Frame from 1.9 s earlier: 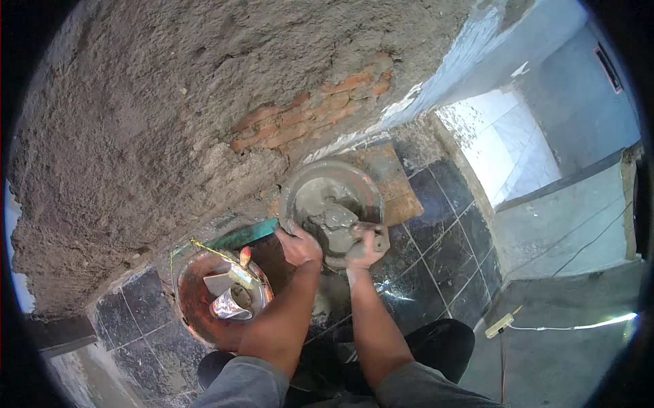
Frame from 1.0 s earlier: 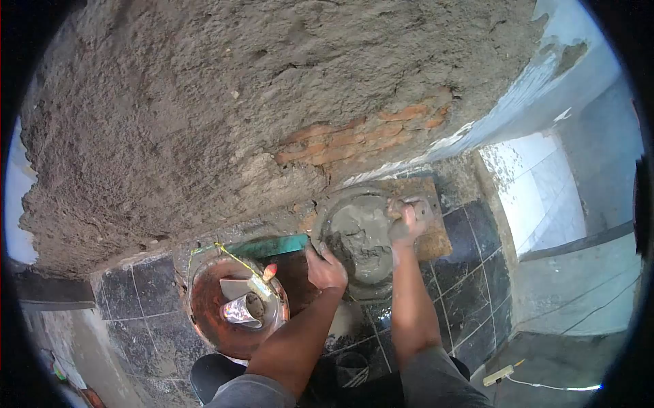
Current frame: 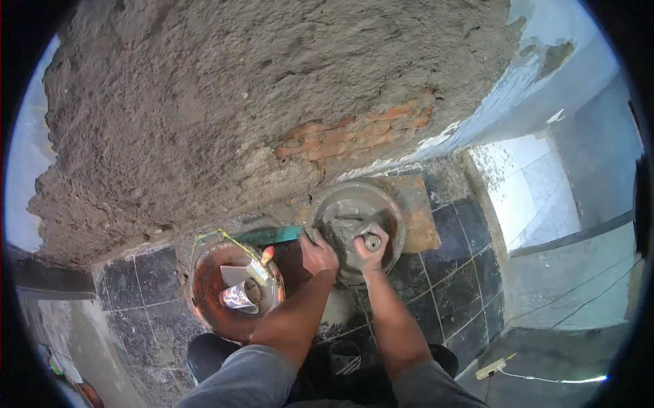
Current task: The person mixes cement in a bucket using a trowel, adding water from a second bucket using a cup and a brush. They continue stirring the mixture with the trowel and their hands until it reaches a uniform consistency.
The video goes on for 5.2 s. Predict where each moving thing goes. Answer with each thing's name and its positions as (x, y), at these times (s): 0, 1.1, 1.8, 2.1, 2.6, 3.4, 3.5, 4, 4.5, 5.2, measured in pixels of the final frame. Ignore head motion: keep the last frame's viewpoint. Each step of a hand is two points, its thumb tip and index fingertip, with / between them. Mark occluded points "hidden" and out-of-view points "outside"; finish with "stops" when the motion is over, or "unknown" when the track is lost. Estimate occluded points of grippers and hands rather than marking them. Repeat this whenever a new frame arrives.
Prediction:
cement trowel: (362, 234) (383, 223) (365, 213) (365, 225) (365, 258) (376, 215) (380, 222) (366, 235) (366, 246) (369, 206)
right hand: (358, 237)/(363, 236) (401, 223)/(404, 217) (373, 207)/(377, 202) (372, 225)/(375, 220) (378, 258)/(382, 255) (396, 208)/(398, 204) (402, 218)/(399, 214) (384, 237)/(383, 236) (381, 245)/(384, 243) (375, 201)/(384, 191)

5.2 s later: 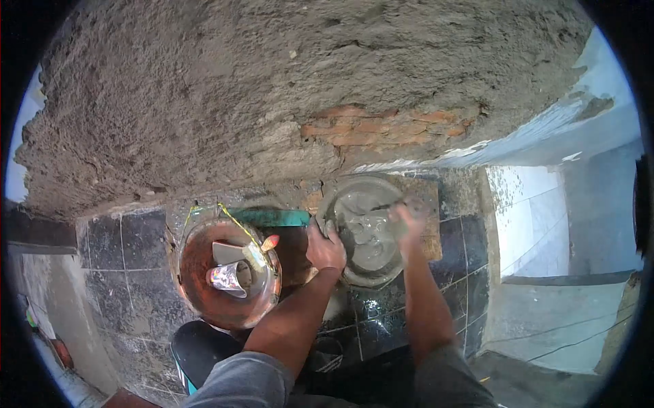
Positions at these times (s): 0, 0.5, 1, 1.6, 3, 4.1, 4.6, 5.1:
cement trowel: (390, 209) (384, 217) (395, 257) (388, 220) (376, 230) (422, 248) (390, 218) (375, 226)
left hand: (330, 226)/(311, 218) (329, 227)/(312, 221) (330, 226)/(312, 221) (331, 225)/(312, 219) (327, 226)/(311, 220) (327, 233)/(312, 223) (325, 232)/(314, 224) (320, 242)/(306, 232)
right hand: (398, 205)/(408, 196) (387, 220)/(392, 219) (421, 260)/(425, 253) (402, 215)/(404, 217) (369, 239)/(374, 231) (450, 242)/(452, 236) (401, 202)/(406, 199) (378, 217)/(388, 207)

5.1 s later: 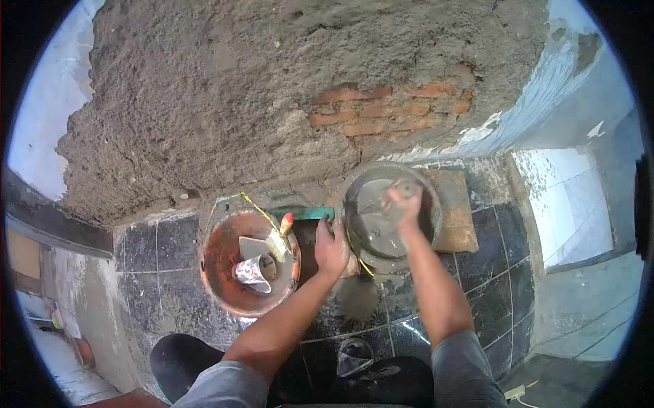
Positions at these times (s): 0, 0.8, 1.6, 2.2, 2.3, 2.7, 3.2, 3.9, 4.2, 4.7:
cement trowel: (389, 201) (408, 186) (381, 200) (419, 219) (425, 205) (390, 207) (436, 200) (387, 219) (410, 194) (413, 234)
gray bucket of cement: (390, 216) (386, 218) (382, 215) (385, 219) (387, 219) (388, 217) (386, 217) (375, 214) (379, 215) (375, 212)
left hand: (336, 221)/(324, 217) (344, 235)/(339, 234) (347, 232)/(343, 231) (348, 233)/(348, 231) (349, 233)/(348, 231) (349, 234)/(348, 229) (349, 232)/(345, 228) (346, 234)/(340, 233) (351, 234)/(343, 233) (349, 234)/(345, 232)
right hand: (390, 190)/(401, 181) (416, 171)/(419, 172) (393, 185)/(402, 178) (447, 208)/(448, 206) (451, 192)/(454, 191) (394, 191)/(402, 187) (471, 189)/(467, 192) (409, 209)/(411, 203) (430, 174)/(430, 174) (439, 230)/(440, 231)

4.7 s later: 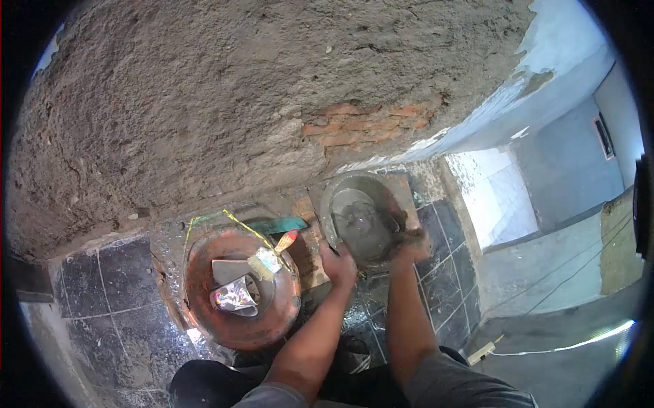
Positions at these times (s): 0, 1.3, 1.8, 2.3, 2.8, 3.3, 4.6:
cement trowel: (392, 236) (383, 208) (405, 205) (364, 197) (411, 213) (380, 202) (376, 217)
gray bucket of cement: (361, 219) (368, 223) (371, 224) (371, 221) (371, 221) (374, 223) (366, 225)
left hand: (339, 242)/(332, 241) (340, 245)/(321, 239) (355, 255)/(338, 245) (344, 245)/(336, 230) (344, 242)/(333, 230) (350, 248)/(346, 243) (355, 254)/(352, 253)
right hand: (416, 229)/(416, 230) (379, 195)/(390, 191) (414, 189)/(419, 179) (359, 193)/(365, 179) (420, 202)/(426, 192) (383, 190)/(388, 189) (389, 209)/(396, 204)

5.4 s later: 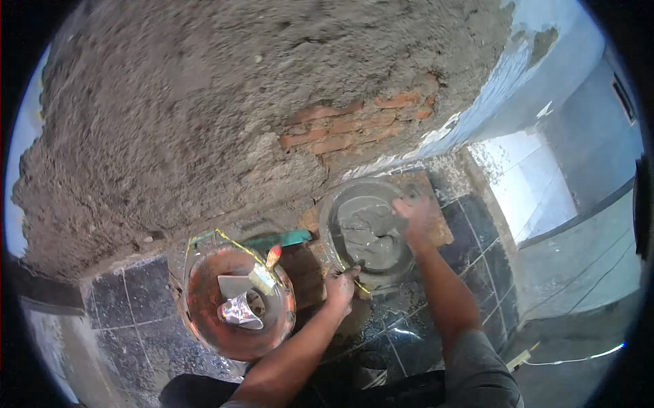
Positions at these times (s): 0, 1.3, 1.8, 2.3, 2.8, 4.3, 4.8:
cement trowel: (394, 213) (400, 206) (377, 242) (413, 207) (389, 245) (416, 223) (394, 216)
right hand: (402, 199)/(409, 199) (414, 191)/(418, 190) (391, 223)/(396, 219) (433, 193)/(429, 194) (410, 223)/(410, 224) (418, 207)/(423, 208) (402, 183)/(405, 183)

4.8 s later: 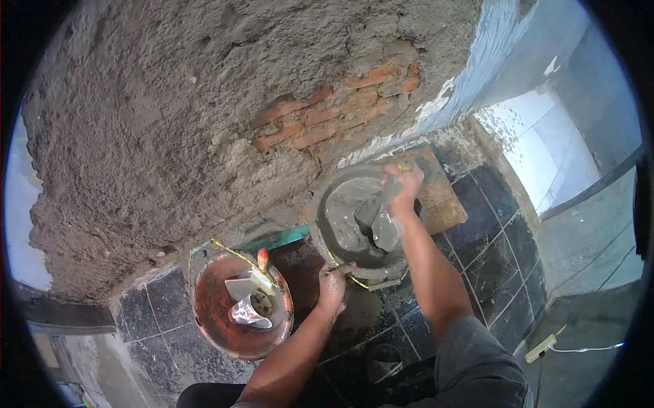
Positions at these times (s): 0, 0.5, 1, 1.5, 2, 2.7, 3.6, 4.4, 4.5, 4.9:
cement trowel: (382, 204) (380, 229) (423, 194) (396, 219) (392, 187) (390, 214) (360, 196) (390, 190) (393, 197) (387, 219)
right hand: (387, 167)/(391, 167) (375, 234)/(381, 227) (429, 178)/(433, 173) (400, 208)/(408, 193) (407, 168)/(412, 166) (418, 183)/(420, 179) (354, 180)/(362, 175) (412, 173)/(409, 170) (412, 182)/(411, 179) (412, 199)/(405, 197)

